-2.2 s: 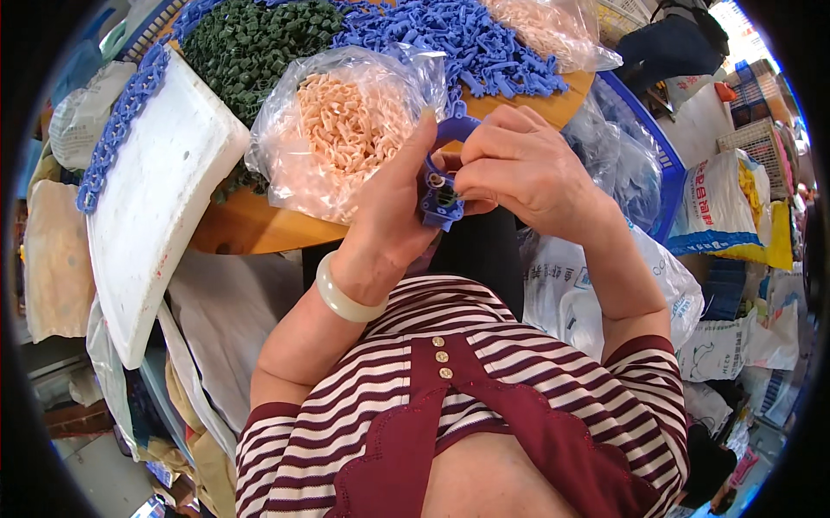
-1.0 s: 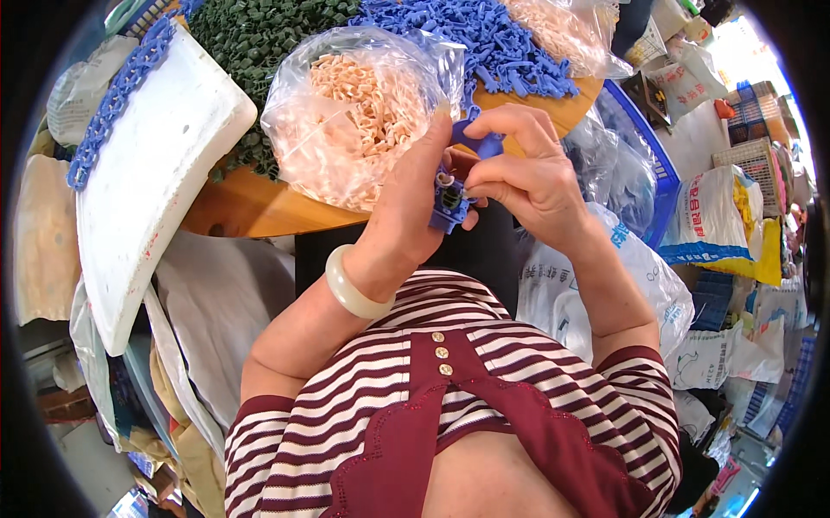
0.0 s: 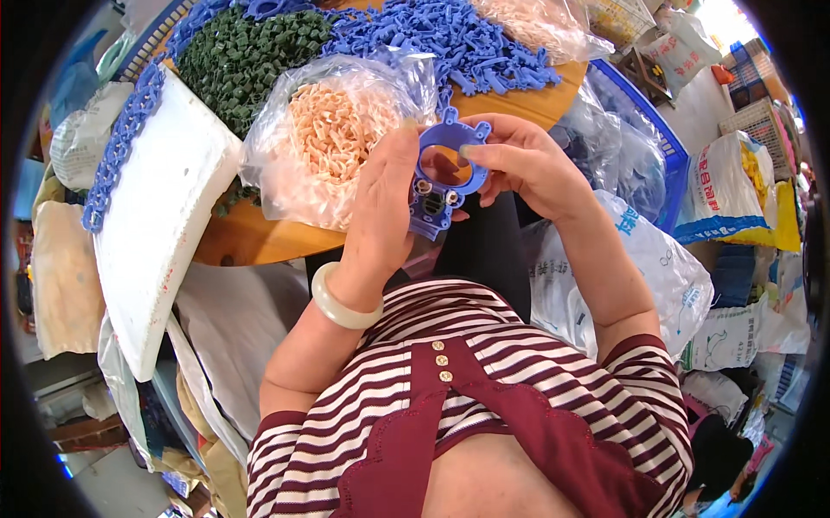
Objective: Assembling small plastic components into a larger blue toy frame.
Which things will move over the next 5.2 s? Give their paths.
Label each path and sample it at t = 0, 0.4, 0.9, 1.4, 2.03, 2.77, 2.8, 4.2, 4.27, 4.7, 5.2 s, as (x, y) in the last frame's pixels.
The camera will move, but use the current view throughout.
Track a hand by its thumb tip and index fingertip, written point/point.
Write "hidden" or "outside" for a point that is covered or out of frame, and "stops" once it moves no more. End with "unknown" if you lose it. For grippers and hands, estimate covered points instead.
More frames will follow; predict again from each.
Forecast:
blue ring-shaped toy frame: (445, 175) (469, 140) (462, 143) (447, 124) (447, 135) (445, 132) (445, 132) stops
small blue toy arm piece: hidden hidden hidden hidden (513, 89) (462, 174) (462, 174) (462, 167) (461, 168) (449, 168) (440, 173)
left hand: (399, 130)/(443, 141) (456, 231)/(468, 163) (448, 192)/(470, 151) (398, 126)/(419, 122) (392, 133)/(424, 131) (397, 133)/(428, 127) (398, 133)/(428, 127) (408, 139)/(425, 125) (407, 137)/(426, 124) (411, 140)/(429, 127) (406, 147)/(423, 136)
right hand: (470, 145)/(452, 128) (496, 119)/(479, 132) (488, 110)/(467, 137) (493, 86)/(494, 65) (521, 80)/(515, 67) (474, 185)/(476, 164) (473, 185)/(475, 165) (461, 178)/(476, 154) (459, 180)/(475, 153) (464, 177)/(459, 159) (456, 184)/(452, 169)

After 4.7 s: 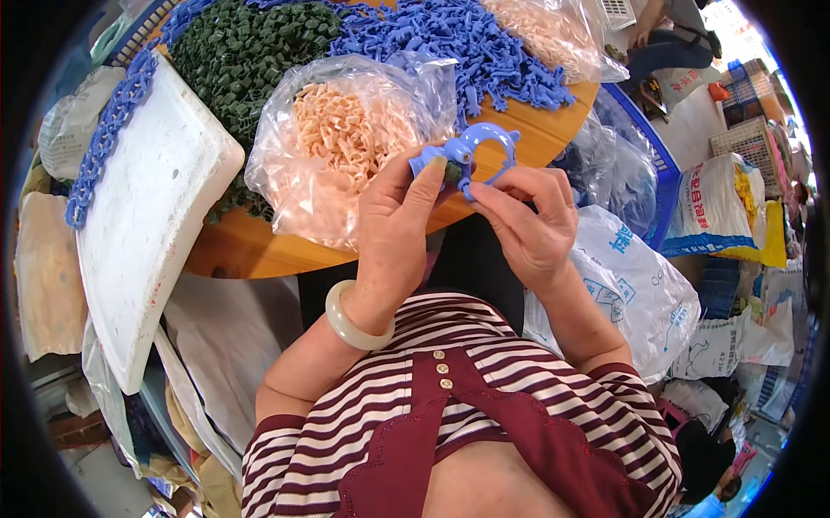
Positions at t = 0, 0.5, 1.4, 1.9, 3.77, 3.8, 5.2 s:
blue ring-shaped toy frame: (468, 157) (465, 158) (447, 155) (455, 163) (457, 179) (459, 182) (400, 111)
small blue toy arm piece: (468, 193) (458, 197) (457, 183) (467, 191) (466, 211) (465, 217) hidden
small blue toy arm piece: hidden hidden hidden (500, 153) (493, 181) (496, 184) hidden
left hand: (433, 161)/(450, 147) (427, 168)/(443, 156) (396, 157)/(417, 146) (408, 159)/(434, 149) (434, 191)/(436, 164) (437, 195)/(439, 166) (363, 127)/(373, 94)
right hand: (481, 202)/(482, 186) (473, 208)/(473, 195) (512, 103)/(512, 91) (524, 151)/(520, 131) (484, 191)/(471, 135) (483, 199)/(470, 138) (428, 150)/(422, 75)

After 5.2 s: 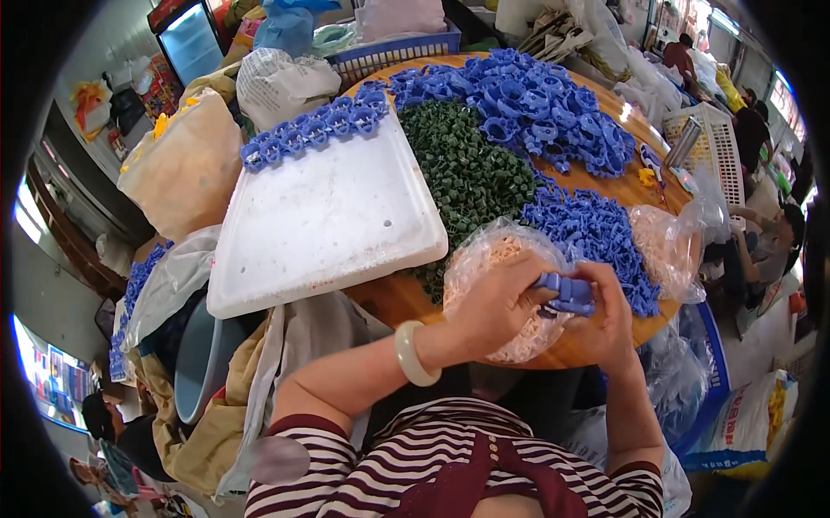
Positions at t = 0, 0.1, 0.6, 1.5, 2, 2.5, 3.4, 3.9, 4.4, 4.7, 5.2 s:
blue ring-shaped toy frame: (565, 293) (545, 262) (373, 98) (376, 101) (380, 107) (380, 107) (380, 107) hidden hidden hidden hidden
blue ring-shaped toy frame: hidden hidden hidden hidden hidden hidden (369, 243) (378, 315) (428, 328) (443, 321) (442, 320)
small dark green plastic insert: hidden hidden hidden hidden hidden hidden hidden (433, 322) (458, 339) (457, 347) (450, 344)
left hand: (541, 289)/(555, 275) (521, 254)/(535, 238) (391, 111)/(389, 103) (397, 127)/(393, 119) (467, 114)/(462, 103) (509, 115)/(509, 110) (325, 231)/(382, 209) (344, 298)/(387, 294) (396, 306)/(437, 310) (411, 306)/(450, 306) (408, 302)/(451, 300)
right hand: (565, 318)/(580, 273) (580, 303)/(592, 256) (605, 291)/(604, 278) (593, 294)/(591, 289) (598, 292)/(595, 285) (613, 297)/(612, 289) (453, 303)/(446, 303) (443, 321)/(439, 313) (455, 349)/(458, 336) (447, 361)/(458, 339) (462, 355)/(456, 341)

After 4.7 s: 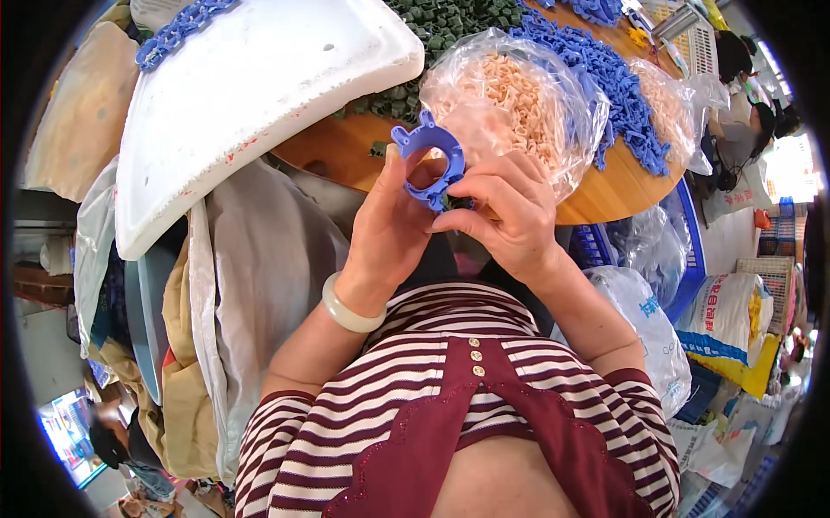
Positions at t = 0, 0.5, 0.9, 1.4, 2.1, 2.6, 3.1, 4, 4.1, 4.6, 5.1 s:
blue ring-shaped toy frame: (431, 164) (429, 163) (437, 169) (438, 175) (442, 176) (452, 173) (424, 177) (481, 206) (493, 209) (504, 207) (513, 202)
small dark green plastic insert: (456, 201) (444, 198) (446, 205) (448, 212) (448, 214) (457, 210) (428, 211) (478, 237) (487, 239) (496, 239) hidden
small peach plastic peg: hidden hidden hidden hidden hidden hidden hidden (555, 153) (550, 167) (541, 201) (503, 233)
left hand: (379, 149)/(436, 143) (373, 144)/(437, 133) (385, 145)/(449, 140) (393, 145)/(449, 148) (392, 147)/(454, 151) (392, 134)/(465, 143) (369, 140)/(448, 147) (438, 157)/(508, 187) (450, 159)/(518, 189) (464, 159)/(526, 192) (469, 164)/(527, 183)
right hand: (444, 223)/(458, 189) (462, 213)/(455, 192) (465, 222)/(460, 196) (466, 221)/(461, 200) (466, 236)/(454, 206) (470, 246)/(463, 216) (556, 165)/(556, 144) (567, 140)/(554, 131) (564, 154)/(550, 142) (556, 208)/(552, 196) (513, 249)/(518, 230)

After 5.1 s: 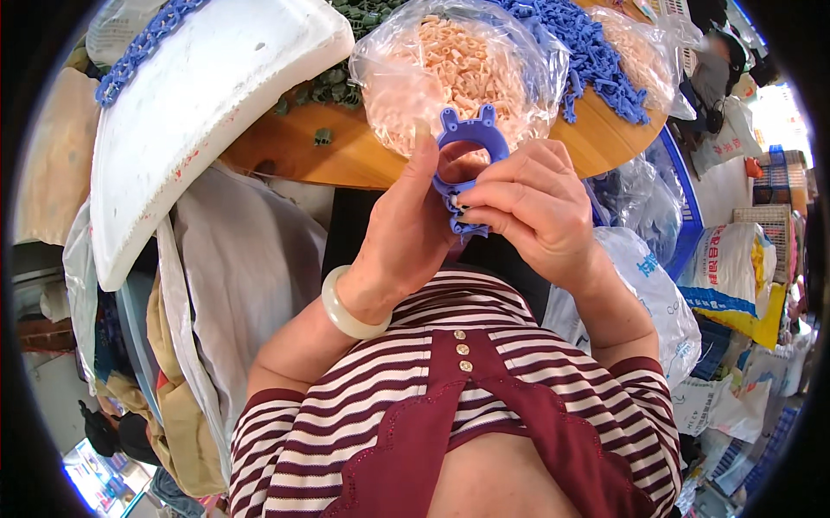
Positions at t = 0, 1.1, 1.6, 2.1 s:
left hand: (409, 132)/(483, 143) (418, 138)/(484, 142) (429, 156)/(477, 139) (440, 165)/(482, 132)
right hand: (474, 218)/(475, 196) (472, 215)/(478, 197) (470, 211)/(476, 201) (466, 200)/(497, 146)

